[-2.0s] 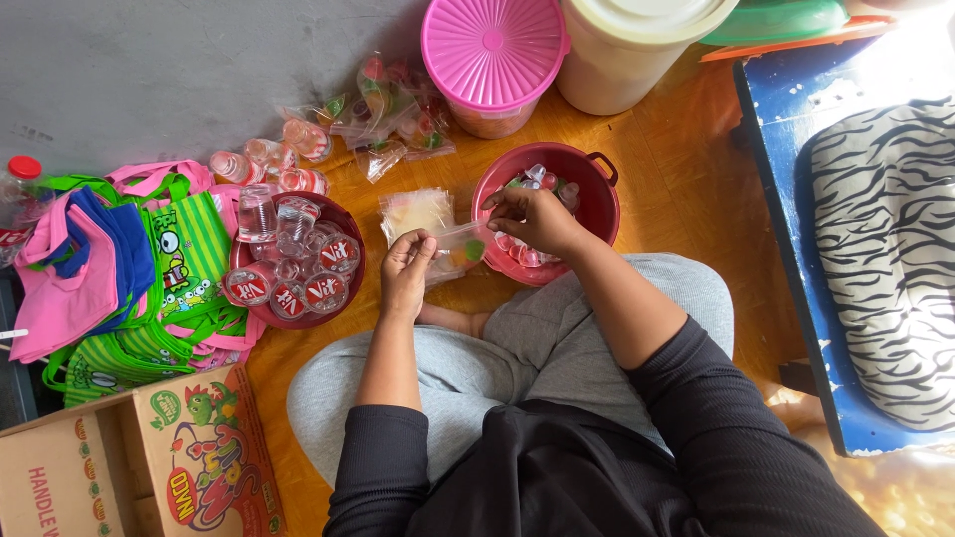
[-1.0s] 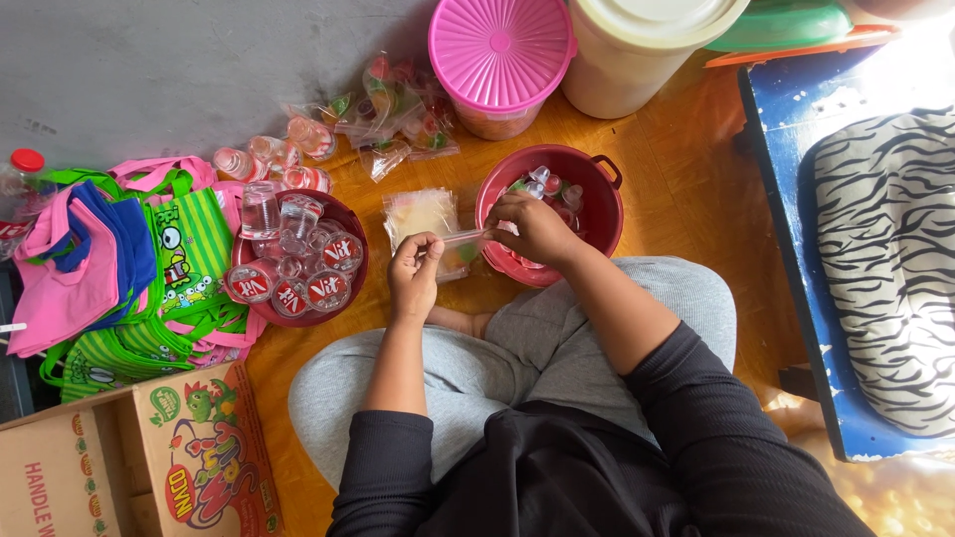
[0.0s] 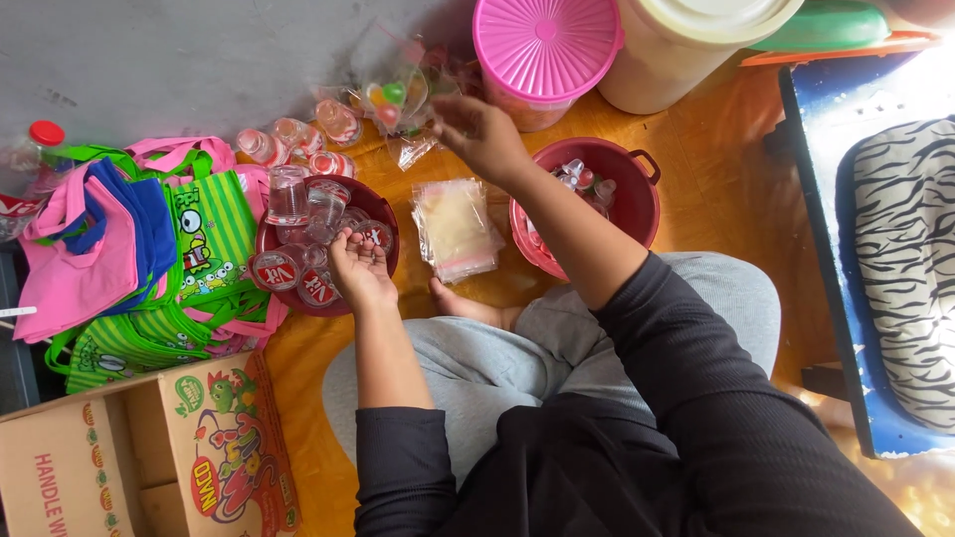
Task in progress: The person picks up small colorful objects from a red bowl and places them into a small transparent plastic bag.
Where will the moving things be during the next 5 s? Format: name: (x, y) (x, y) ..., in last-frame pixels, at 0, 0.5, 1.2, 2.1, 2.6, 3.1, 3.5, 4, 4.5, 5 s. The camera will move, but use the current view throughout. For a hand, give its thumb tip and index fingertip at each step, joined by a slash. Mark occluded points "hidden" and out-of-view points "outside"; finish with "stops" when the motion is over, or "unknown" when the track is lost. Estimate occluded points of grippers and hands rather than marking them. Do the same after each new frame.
small clear plastic bag: hidden hidden (488, 229) (483, 233) (482, 233) (497, 256) (507, 283) (488, 243) stops
left hand: (342, 238)/(347, 232) (363, 221)/(358, 217) (455, 228)/(447, 222) (451, 217)/(449, 239) (450, 221)/(441, 238) (409, 225)/(486, 223) (539, 282)/(542, 230) (510, 259)/(485, 217) (520, 261)/(497, 222) (514, 253)/(487, 214)
right hand: (432, 133)/(430, 103) (452, 231)/(435, 213) (506, 247)/(508, 236) (520, 202)/(517, 200) (516, 212)/(525, 208) (529, 236)/(529, 223) (534, 263)/(505, 257) (530, 252)/(533, 230) (522, 190)/(521, 179) (519, 205)/(524, 194)

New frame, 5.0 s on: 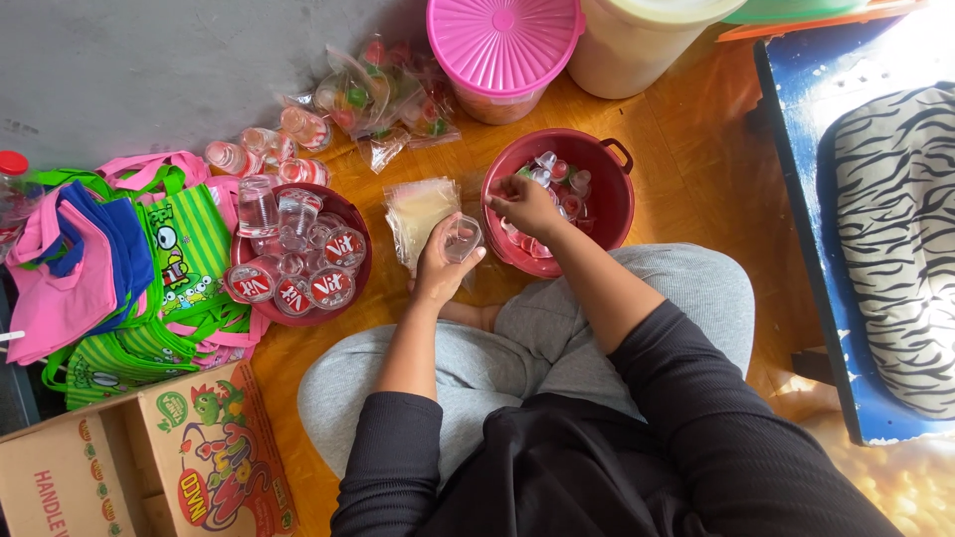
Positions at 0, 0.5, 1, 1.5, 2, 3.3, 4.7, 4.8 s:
small clear plastic bag: (463, 242) (461, 240) (462, 238) (462, 239) (451, 244) (478, 269) (463, 238) (461, 239)
green jelly cup: (525, 173) (524, 177) (504, 217) (459, 247) (454, 248) (488, 275) (483, 239) (482, 239)
red jelly cup: hidden (455, 247) (456, 251) (464, 254) (471, 257) (485, 296) hidden hidden
left hand: (483, 252)/(455, 213) (482, 246)/(454, 210) (483, 247)/(457, 211) (484, 247)/(459, 211) (453, 227)/(434, 206) (482, 286)/(473, 234) (437, 232)/(438, 224) (434, 230)/(435, 223)
right hand: (487, 202)/(493, 190) (525, 168)/(524, 145) (498, 233)/(499, 214) (490, 178)/(480, 171) (517, 197)/(522, 184) (503, 278)/(473, 256) (490, 224)/(493, 213) (488, 227)/(490, 214)

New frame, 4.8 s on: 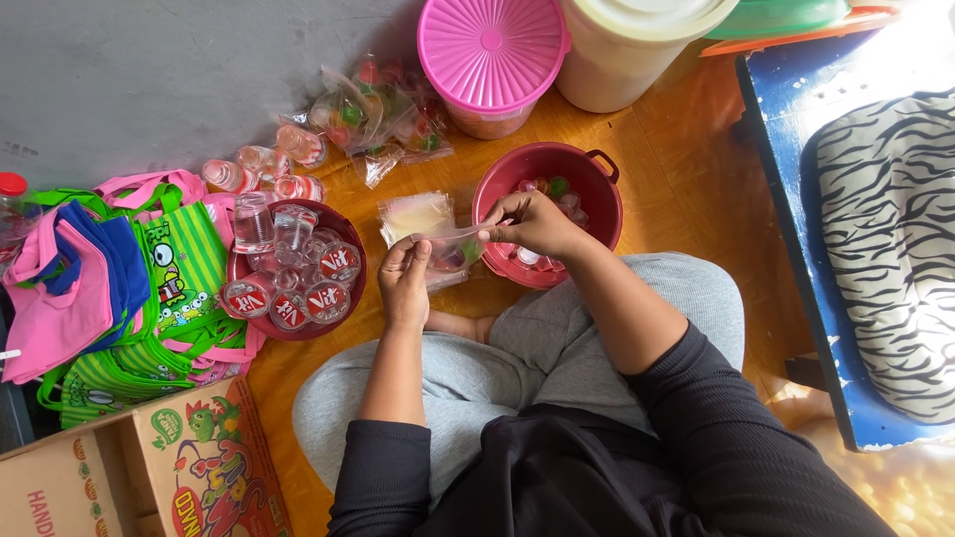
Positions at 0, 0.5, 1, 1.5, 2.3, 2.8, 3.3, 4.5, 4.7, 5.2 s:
small clear plastic bag: (452, 251) (462, 257) (450, 253) (442, 273) (347, 110) stops
small clear plastic bag: hidden hidden hidden hidden (418, 240) (418, 240) (418, 239) (451, 283) (477, 272) (484, 284)
left hand: (425, 242)/(426, 236) (454, 250)/(453, 243) (421, 242)/(423, 240) (339, 251)/(380, 276) (294, 251)/(307, 272) (293, 251)/(306, 281) (317, 241)/(326, 273) (441, 243)/(434, 262) (473, 275)/(472, 262) (484, 282)/(475, 279)
right hand: (477, 239)/(479, 226) (458, 250)/(465, 244) (472, 237)/(482, 233) (471, 275)/(478, 268) (432, 279)/(429, 258) (431, 282)/(429, 272) (429, 284)/(431, 269) (463, 266)/(463, 243) (499, 260)/(496, 231) (492, 247)/(500, 260)

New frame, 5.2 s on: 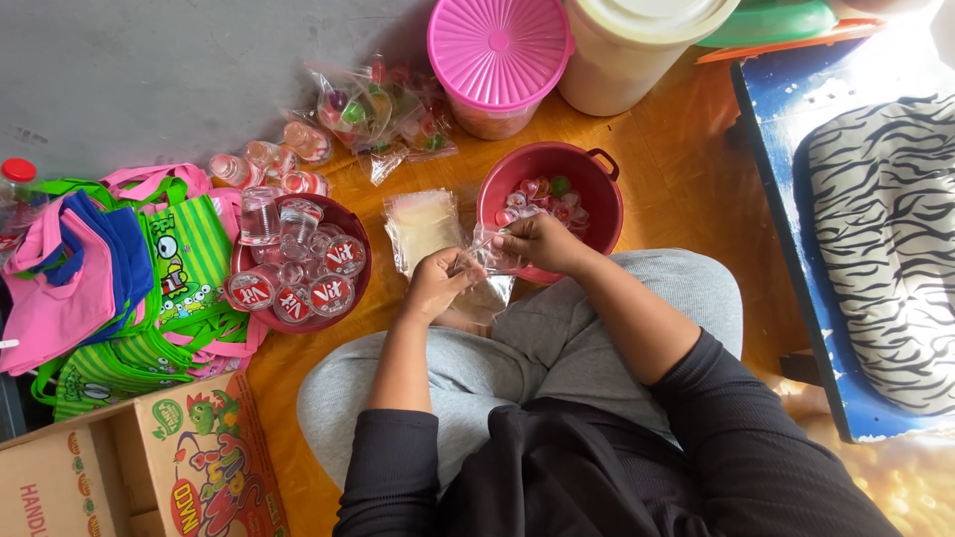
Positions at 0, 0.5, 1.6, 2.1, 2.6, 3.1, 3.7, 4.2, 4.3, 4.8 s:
small clear plastic bag: (488, 274) (478, 241) (507, 250) (451, 256) (455, 253) (462, 253) (467, 246) (467, 250) (465, 246) (459, 245)
left hand: (488, 271)/(479, 269) (465, 269)/(451, 243) (433, 251)/(416, 239) (478, 259)/(456, 225) (482, 272)/(455, 229) (488, 265)/(463, 226) (484, 259)/(463, 223) (485, 254)/(462, 222) (477, 243)/(456, 214) (450, 238)/(432, 213)
right hand: (495, 239)/(503, 252) (512, 214)/(515, 213) (531, 228)/(523, 225) (511, 217)/(505, 204) (521, 267)/(530, 265) (483, 213)/(466, 202) (499, 224)/(500, 226) (513, 185)/(509, 180) (515, 209)/(512, 208) (497, 243)/(506, 244)

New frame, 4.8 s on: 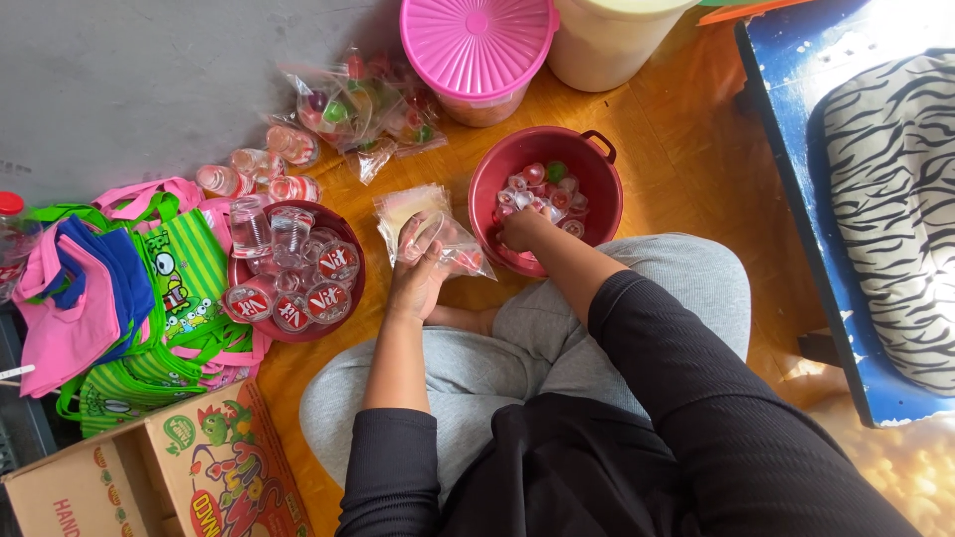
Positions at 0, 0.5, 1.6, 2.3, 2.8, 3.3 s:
small clear plastic bag: (449, 246) (452, 247) (456, 248) (452, 246) (465, 266) (453, 256)
green jelly cup: hidden (474, 179) (447, 253) (443, 255) (474, 267) hidden
left hand: (438, 240)/(420, 215) (452, 248)/(429, 215) (475, 254)/(451, 221) (474, 254)/(445, 222) (482, 285)/(443, 253) (487, 283)/(435, 214)
right hand: (495, 234)/(505, 234) (468, 192)/(467, 160) (519, 191)/(524, 186) (485, 207)/(492, 187) (472, 293)/(459, 258) (464, 248)/(456, 233)

